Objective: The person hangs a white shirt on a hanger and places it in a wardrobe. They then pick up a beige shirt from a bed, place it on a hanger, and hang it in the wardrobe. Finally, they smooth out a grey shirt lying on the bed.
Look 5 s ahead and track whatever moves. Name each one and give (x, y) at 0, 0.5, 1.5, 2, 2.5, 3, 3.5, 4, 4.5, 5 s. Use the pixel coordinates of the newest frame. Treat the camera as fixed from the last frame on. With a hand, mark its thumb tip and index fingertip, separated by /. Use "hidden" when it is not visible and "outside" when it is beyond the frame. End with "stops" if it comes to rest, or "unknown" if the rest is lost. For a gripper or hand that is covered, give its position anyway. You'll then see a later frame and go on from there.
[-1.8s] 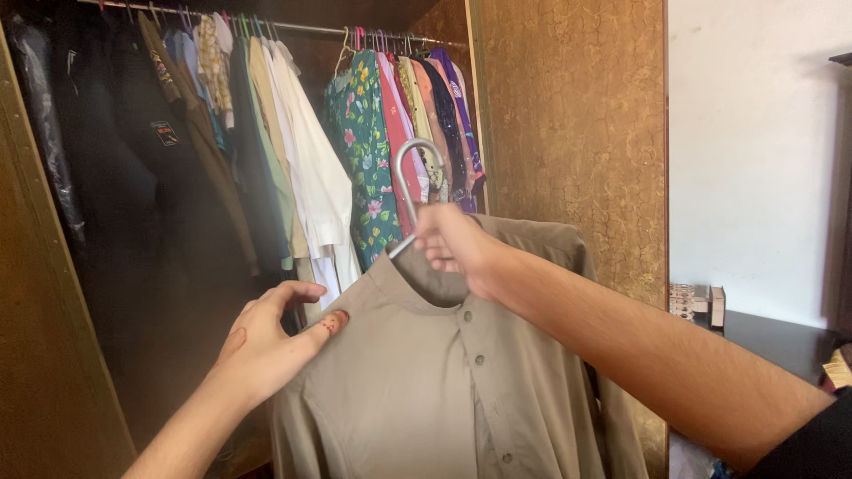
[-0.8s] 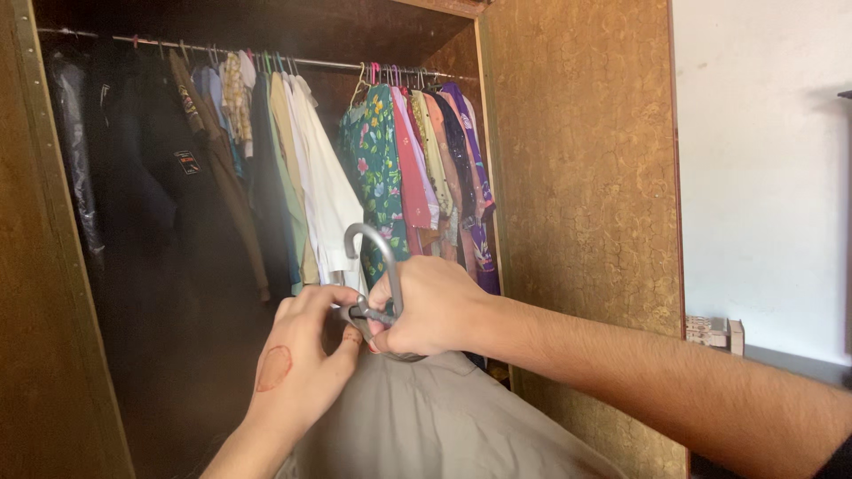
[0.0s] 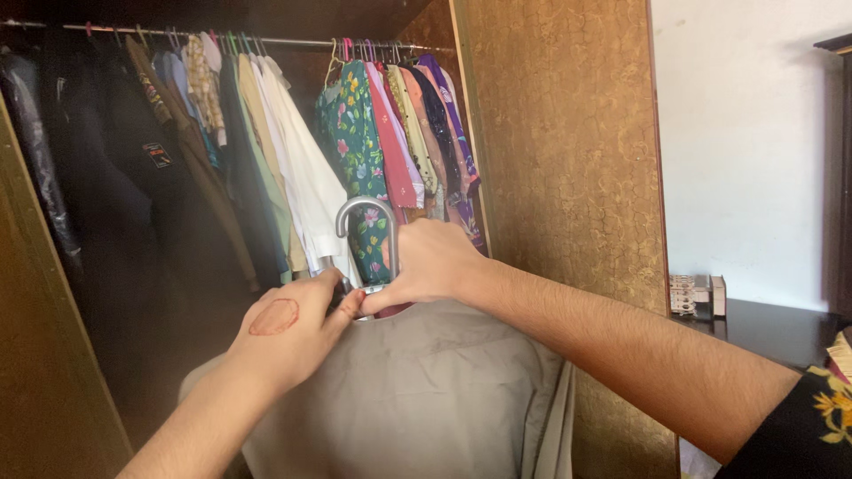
beige long-sleeved shirt: (406, 399) (401, 397) (350, 365) (356, 370) (357, 377) (333, 356) (381, 307) (346, 276) (348, 252) (356, 214)
grey plastic hanger: (386, 259) (385, 260) (312, 219) (323, 230) (339, 246) (348, 202) (361, 176) (310, 190) (288, 191) (297, 136)
left hand: (361, 298)/(338, 296) (359, 296)/(339, 297) (287, 249)/(265, 246) (298, 255)/(282, 261) (314, 273)/(306, 278) (320, 222)/(305, 221) (382, 213)/(387, 224) (310, 220)/(310, 217) (316, 245)/(288, 230) (318, 154)/(310, 155)
right hand: (364, 317)/(421, 282) (367, 316)/(425, 278) (484, 293)/(481, 297) (482, 290)/(486, 302) (482, 295)/(486, 303) (449, 287)/(460, 266) (415, 226)/(414, 237) (320, 205)/(320, 238) (307, 222)/(296, 219) (330, 164)/(314, 161)

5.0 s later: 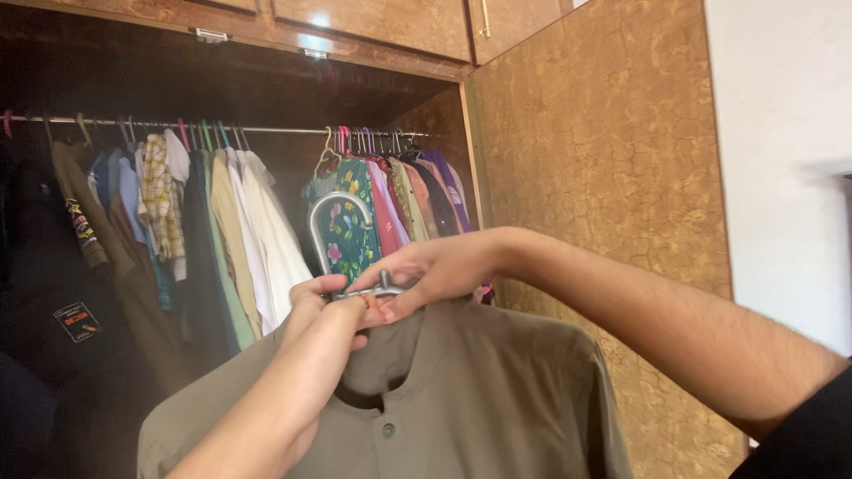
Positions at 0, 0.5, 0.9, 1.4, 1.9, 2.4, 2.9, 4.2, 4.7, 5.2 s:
beige long-sleeved shirt: (426, 406) (484, 302) (464, 298) (414, 295) (387, 277) (384, 277) (391, 276) (379, 248) (379, 203) (342, 198)
grey plastic hanger: (328, 259) (394, 235) (421, 253) (406, 247) (386, 224) (387, 233) (385, 236) (345, 200) (322, 136) (310, 137)
left hand: (365, 298)/(344, 284) (425, 276)/(428, 277) (374, 265)/(376, 264) (401, 277)/(401, 256) (372, 246)/(374, 238) (374, 243)/(375, 245) (384, 253)/(380, 245) (337, 213)/(341, 203) (317, 148)/(318, 134) (301, 149)/(300, 134)
right hand: (384, 316)/(351, 295) (441, 268)/(411, 264) (442, 266)/(429, 265) (411, 260)/(398, 253) (379, 243)/(374, 234) (376, 246)/(375, 239) (376, 245)/(371, 237) (351, 210)/(346, 198) (320, 142)/(311, 127) (315, 148)/(310, 144)

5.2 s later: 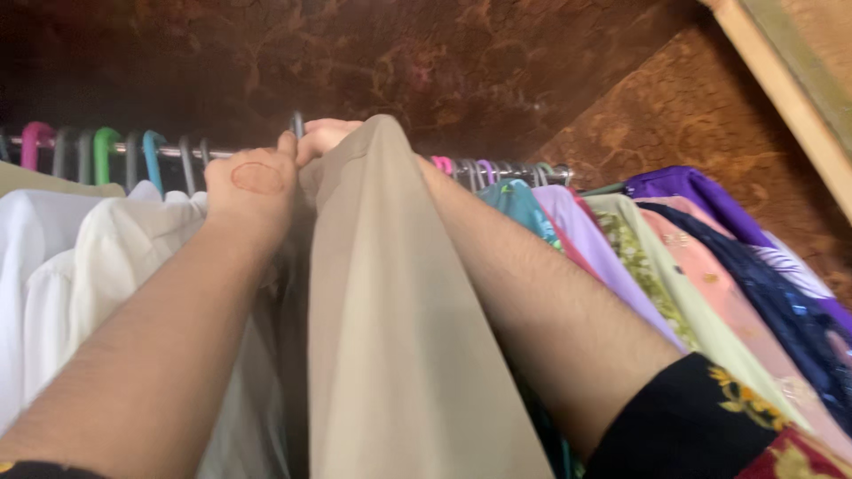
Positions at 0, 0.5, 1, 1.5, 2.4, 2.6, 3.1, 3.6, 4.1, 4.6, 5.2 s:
beige long-sleeved shirt: (393, 326) (341, 331) (253, 327) (190, 325) (200, 353) (249, 370) (283, 387) (313, 396) (302, 372) (281, 356) (200, 317)
grey plastic hanger: (297, 128) (298, 147) (298, 166) (299, 184) (299, 184) (299, 184) (299, 184) (299, 184) (299, 184) (299, 184) (287, 189)
left hand: (279, 189)/(281, 150) (280, 200)/(284, 173) (263, 187)/(260, 159) (248, 180)/(241, 146) (249, 253)/(253, 218) (225, 255)/(231, 234) (272, 263)/(257, 259) (286, 269)/(264, 255) (295, 284)/(258, 249) (284, 281)/(244, 236) (311, 312)/(287, 259)
right hand: (313, 171)/(300, 165) (297, 188)/(279, 162) (279, 201)/(304, 154) (270, 193)/(303, 149) (281, 217)/(301, 153) (279, 208)/(308, 152) (278, 209)/(312, 149) (291, 212)/(319, 150) (281, 216)/(311, 155) (359, 213)/(375, 157) (341, 214)/(365, 165)

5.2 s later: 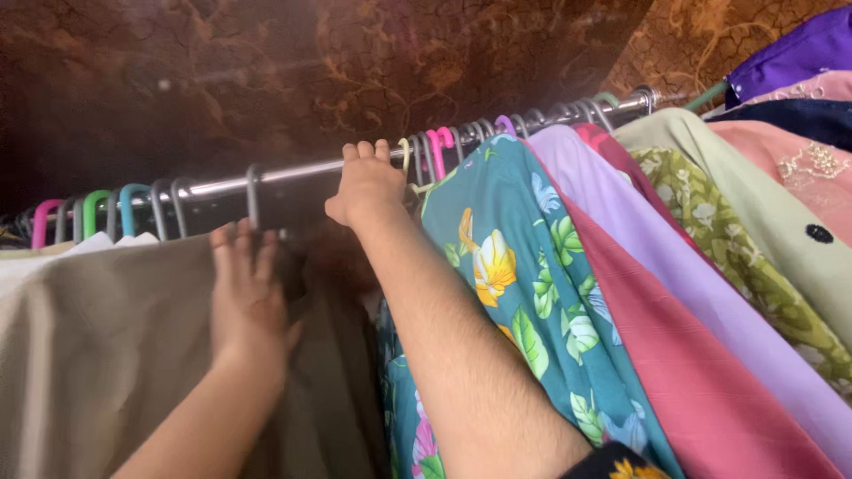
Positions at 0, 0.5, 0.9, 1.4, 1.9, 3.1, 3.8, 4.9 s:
beige long-sleeved shirt: (173, 359) (158, 389) (129, 391) (193, 425) (205, 421) (198, 442) (209, 447) (217, 438)
grey plastic hanger: (253, 200) (173, 201) (186, 191) stops
left hand: (302, 331)/(273, 277) (245, 322)/(201, 274) (267, 348)/(227, 282) (201, 247)/(145, 206) (126, 278)/(31, 245) (125, 295)/(26, 269) (128, 291)/(19, 282) (149, 291)/(49, 275)
right hand: (339, 210)/(355, 147) (333, 185)/(343, 126) (340, 185)/(346, 123) (348, 183)/(349, 122) (355, 183)/(352, 126) (352, 187)/(349, 126) (345, 188)/(350, 127) (348, 200)/(364, 124)

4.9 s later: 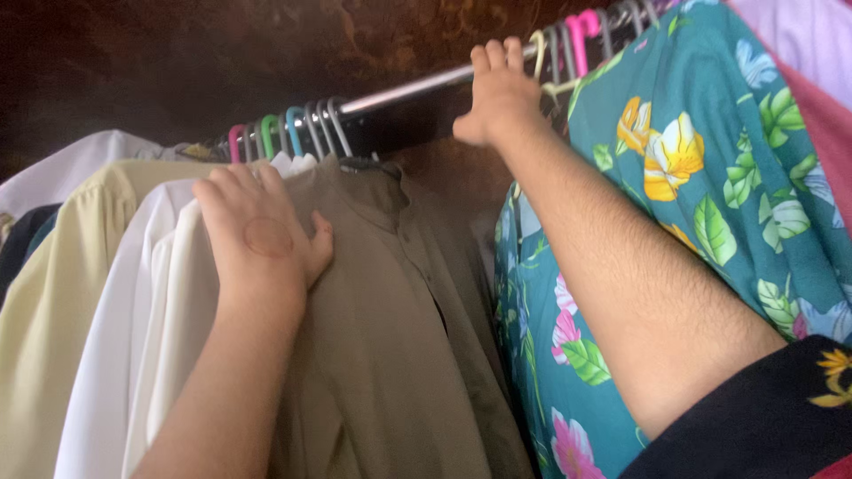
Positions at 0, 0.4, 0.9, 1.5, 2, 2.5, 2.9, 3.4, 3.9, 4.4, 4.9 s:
beige long-sleeved shirt: (379, 339) (403, 319) (410, 355) outside outside outside outside outside outside outside hidden
left hand: (316, 213)/(245, 198) (333, 211)/(266, 208) (318, 190)/(323, 186) (167, 172)/(208, 142) (184, 258)/(168, 178) (178, 304)/(72, 183) (211, 310)/(111, 195) (173, 294)/(99, 199) (153, 250)/(70, 209) (191, 258)/(124, 219) (185, 283)/(98, 229)
right hand: (466, 129)/(484, 44) (423, 139)/(465, 79) (383, 178)/(417, 183) (75, 206)/(241, 180) (270, 223)/(251, 173) (291, 360)/(345, 270) (206, 404)/(274, 326) outside/(248, 467) outside/(179, 437) unknown

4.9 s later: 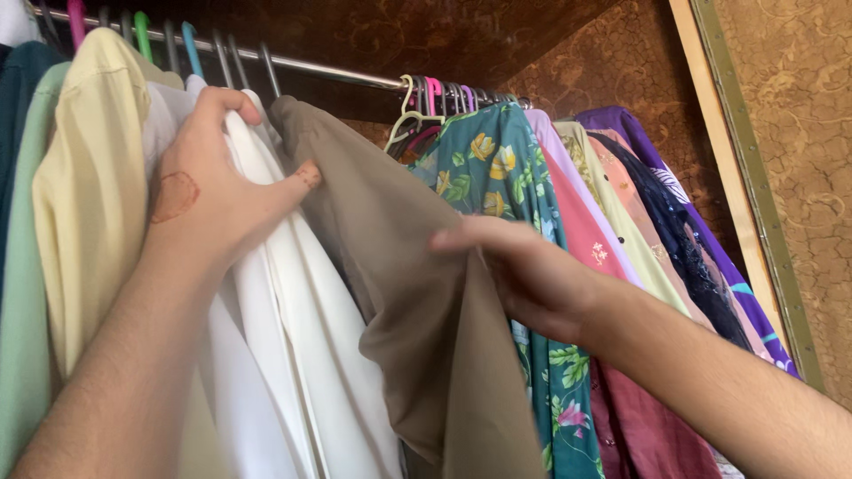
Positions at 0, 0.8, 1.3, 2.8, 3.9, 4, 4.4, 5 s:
beige long-sleeved shirt: (426, 299) (427, 266) (377, 307) (434, 308) (409, 300) (424, 310) (428, 287) (485, 326)
left hand: (310, 176)/(246, 125) (300, 180)/(254, 125) (299, 180)/(254, 121) (281, 181)/(253, 125) (273, 207)/(279, 172) (342, 276)/(382, 234) (557, 422)/(541, 351) outside
right hand: (439, 234)/(404, 240) (530, 157)/(519, 175) (381, 207)/(363, 212) (505, 321)/(502, 337) (666, 402)/(647, 401) (671, 409)/(649, 400) (719, 447)/(690, 430) (833, 458)/(794, 453)

